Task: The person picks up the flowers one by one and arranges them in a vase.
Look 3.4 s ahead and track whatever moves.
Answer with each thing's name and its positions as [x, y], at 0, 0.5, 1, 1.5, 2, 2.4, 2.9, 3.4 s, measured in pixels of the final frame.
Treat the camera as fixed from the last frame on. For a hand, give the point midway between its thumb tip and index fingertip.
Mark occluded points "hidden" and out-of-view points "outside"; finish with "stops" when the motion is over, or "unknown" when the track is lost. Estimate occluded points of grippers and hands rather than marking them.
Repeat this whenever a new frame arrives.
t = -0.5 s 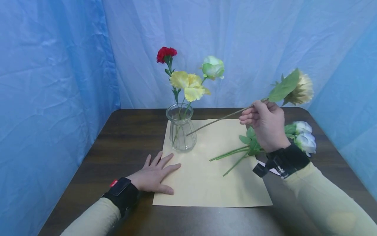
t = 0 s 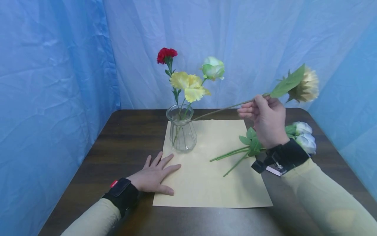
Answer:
cream gerbera daisy: [264, 96] [257, 87] [235, 87] [221, 92] [209, 95] [202, 99] [201, 98] [198, 97]
right hand: [253, 102] [244, 91] [225, 92] [211, 97] [200, 102] [195, 106] [195, 105] [193, 104]

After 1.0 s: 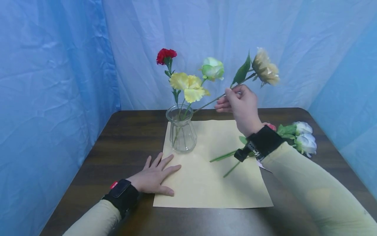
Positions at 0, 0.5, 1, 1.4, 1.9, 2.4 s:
cream gerbera daisy: [234, 87] [221, 92] [208, 95] [202, 99] [200, 99] [198, 97]
right hand: [225, 92] [211, 97] [199, 103] [195, 106] [194, 105] [192, 105]

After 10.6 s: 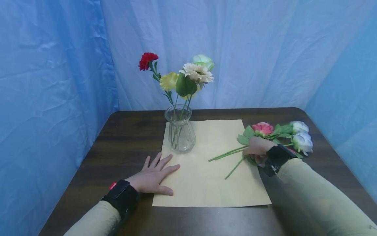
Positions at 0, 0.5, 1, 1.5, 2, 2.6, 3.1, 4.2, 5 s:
pink rose: [252, 146] [252, 147] [253, 147] [254, 145] [257, 142] [260, 134] [261, 130] [258, 121] [254, 105]
right hand: [245, 156] [246, 156] [248, 155] [248, 154] [252, 150] [253, 143] [252, 138] [248, 126] [240, 111]

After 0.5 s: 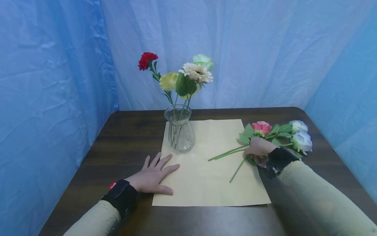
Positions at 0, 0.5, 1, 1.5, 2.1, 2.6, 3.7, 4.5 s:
pink rose: [252, 147] [253, 146] [254, 145] [257, 142] [260, 134] [260, 129] [258, 121] [253, 105]
right hand: [246, 155] [247, 155] [248, 154] [252, 150] [253, 143] [252, 138] [248, 126] [240, 110]

